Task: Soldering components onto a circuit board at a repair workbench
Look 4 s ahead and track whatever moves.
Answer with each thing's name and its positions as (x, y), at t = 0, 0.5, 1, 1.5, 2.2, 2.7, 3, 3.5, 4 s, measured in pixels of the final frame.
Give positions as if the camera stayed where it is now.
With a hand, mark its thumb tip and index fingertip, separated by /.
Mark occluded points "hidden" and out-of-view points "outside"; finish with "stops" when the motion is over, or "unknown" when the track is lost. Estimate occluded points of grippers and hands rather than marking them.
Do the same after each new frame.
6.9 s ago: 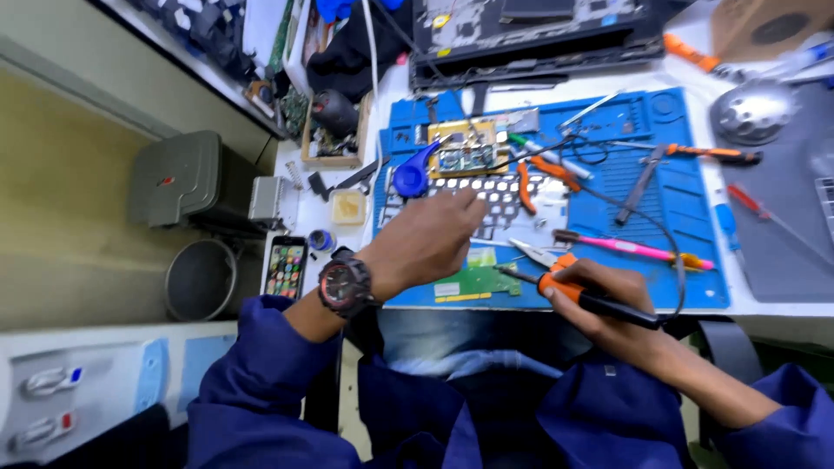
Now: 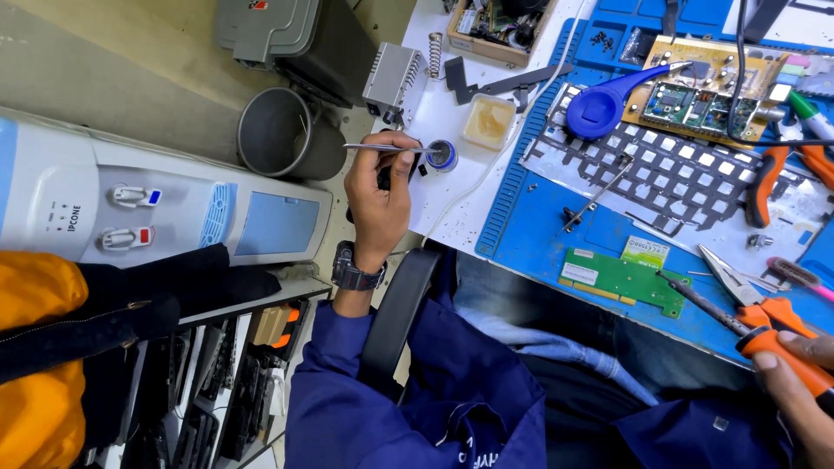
metal tweezers: (388, 149) (395, 151) (390, 148) (629, 282) (630, 276) stops
left hand: (404, 151)/(410, 146) (412, 155)/(418, 150) (410, 152)/(414, 148) (626, 276)/(662, 281) (610, 269)/(657, 267) (619, 263)/(655, 271) (620, 263)/(654, 270) (607, 268)/(653, 267) (604, 265)/(651, 268)

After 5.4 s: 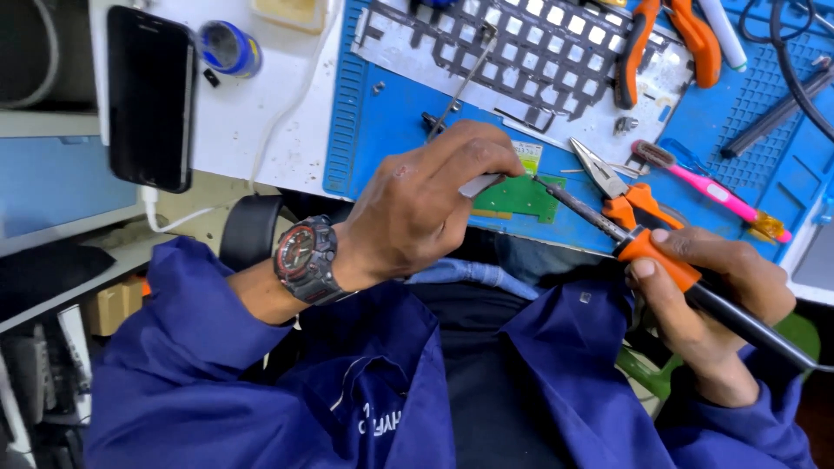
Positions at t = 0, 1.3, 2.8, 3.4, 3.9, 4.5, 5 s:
orange and black soldering iron: (657, 261) (649, 252) (653, 251) (658, 257) (674, 256) (670, 250) (665, 249)
metal tweezers: (487, 182) (171, 9) (295, 72) (319, 108) stops
green circuit board: (506, 197) (506, 197) (506, 197) (506, 197) (513, 174) (499, 171) (493, 178)
left hand: (444, 197)/(511, 172) (145, 36)/(163, 13) (249, 119)/(267, 86) (420, 190)/(428, 132) (463, 161)/(468, 192) (470, 158)/(459, 198) (457, 164)/(454, 206)
right hand: (646, 258)/(673, 246) (640, 259)/(657, 229) (642, 259)/(663, 231) (644, 251)/(668, 240) (664, 251)/(694, 244) (670, 251)/(696, 241) (665, 248)/(688, 240)

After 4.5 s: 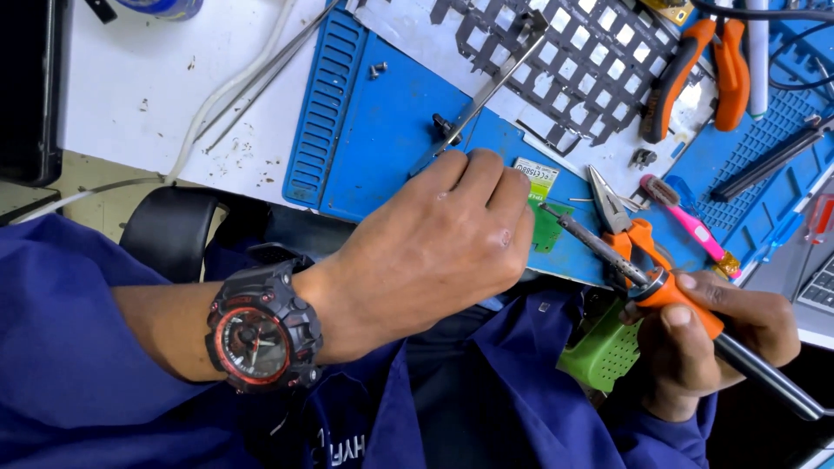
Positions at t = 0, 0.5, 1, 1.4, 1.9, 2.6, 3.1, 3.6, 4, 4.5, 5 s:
orange and black soldering iron: (674, 302) (674, 305) (672, 305) (663, 313) (665, 310) (672, 302) (667, 309) (664, 306) (663, 308) (666, 312) (670, 322)
left hand: (493, 189)/(472, 235) (473, 192)/(465, 245) (465, 200)/(463, 247) (461, 204)/(463, 246) (464, 204)/(469, 242) (472, 196)/(468, 240) (470, 197)/(469, 238) (469, 199)/(471, 238) stops
right hand: (678, 307)/(697, 294) (681, 309)/(695, 296) (683, 307)/(688, 302) (665, 313)/(686, 311) (671, 308)/(688, 306) (678, 301)/(688, 300) (673, 308)/(688, 306) (675, 308)/(683, 302) (665, 313)/(687, 307) (651, 313)/(690, 305) (656, 319)/(690, 306)

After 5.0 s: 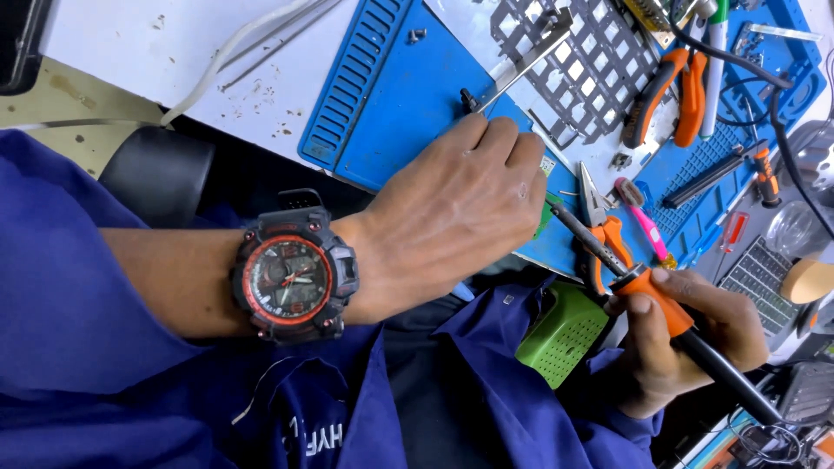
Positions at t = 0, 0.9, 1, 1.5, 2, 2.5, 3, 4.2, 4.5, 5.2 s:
orange and black soldering iron: (652, 300) (619, 316) (617, 315) (617, 310) (620, 310) (619, 315) (624, 305) (624, 316) (627, 315) (632, 311)
left hand: (487, 177)/(488, 210) (501, 176)/(498, 203) (501, 175)/(498, 203) (502, 171)/(494, 201) (504, 175)/(497, 198) (481, 183)/(500, 200) (486, 180)/(502, 197) (510, 169)/(508, 199) stops
right hand: (643, 296)/(666, 287) (650, 331)/(644, 318) (648, 330)/(643, 317) (648, 326)/(644, 310) (652, 326)/(644, 312) (649, 331)/(646, 320) (646, 319)/(655, 309) (654, 329)/(656, 317) (648, 322)/(628, 318) (650, 316)/(610, 307)

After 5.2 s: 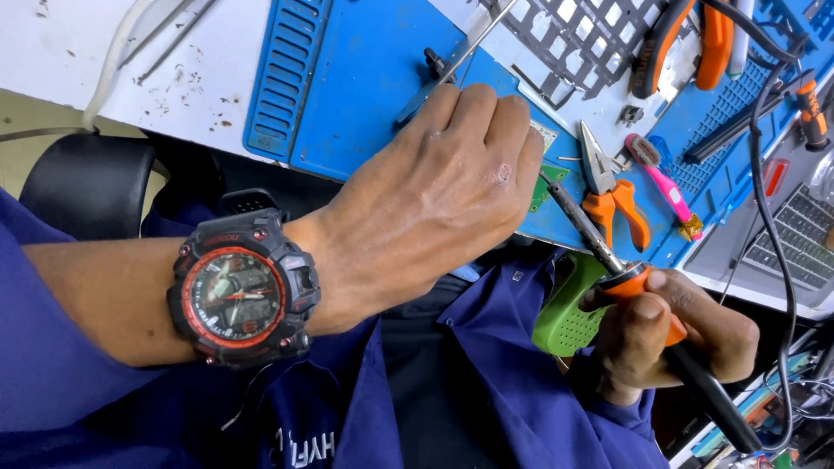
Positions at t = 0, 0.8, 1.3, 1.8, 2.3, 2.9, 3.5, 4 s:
orange and black soldering iron: (633, 292) (705, 315) (708, 297) (698, 295) (712, 288) (731, 299) (733, 297) (643, 290)
green circuit board: (542, 184) (534, 184) (553, 186) (534, 197) (522, 191) (583, 207) (556, 149) (520, 155)
left hand: (483, 137)/(479, 175) (408, 170)/(472, 192) (455, 149)/(491, 190) (492, 201)/(491, 227) (548, 239)/(510, 239) (558, 209)/(541, 197) (525, 182)/(569, 90) (398, 164)/(473, 152)
right hand: (652, 301)/(611, 286) (740, 338)/(691, 309) (710, 304)/(732, 289) (698, 300)/(716, 284) (713, 300)/(717, 277) (742, 322)/(697, 300) (737, 318)/(677, 297) (641, 304)/(665, 280)

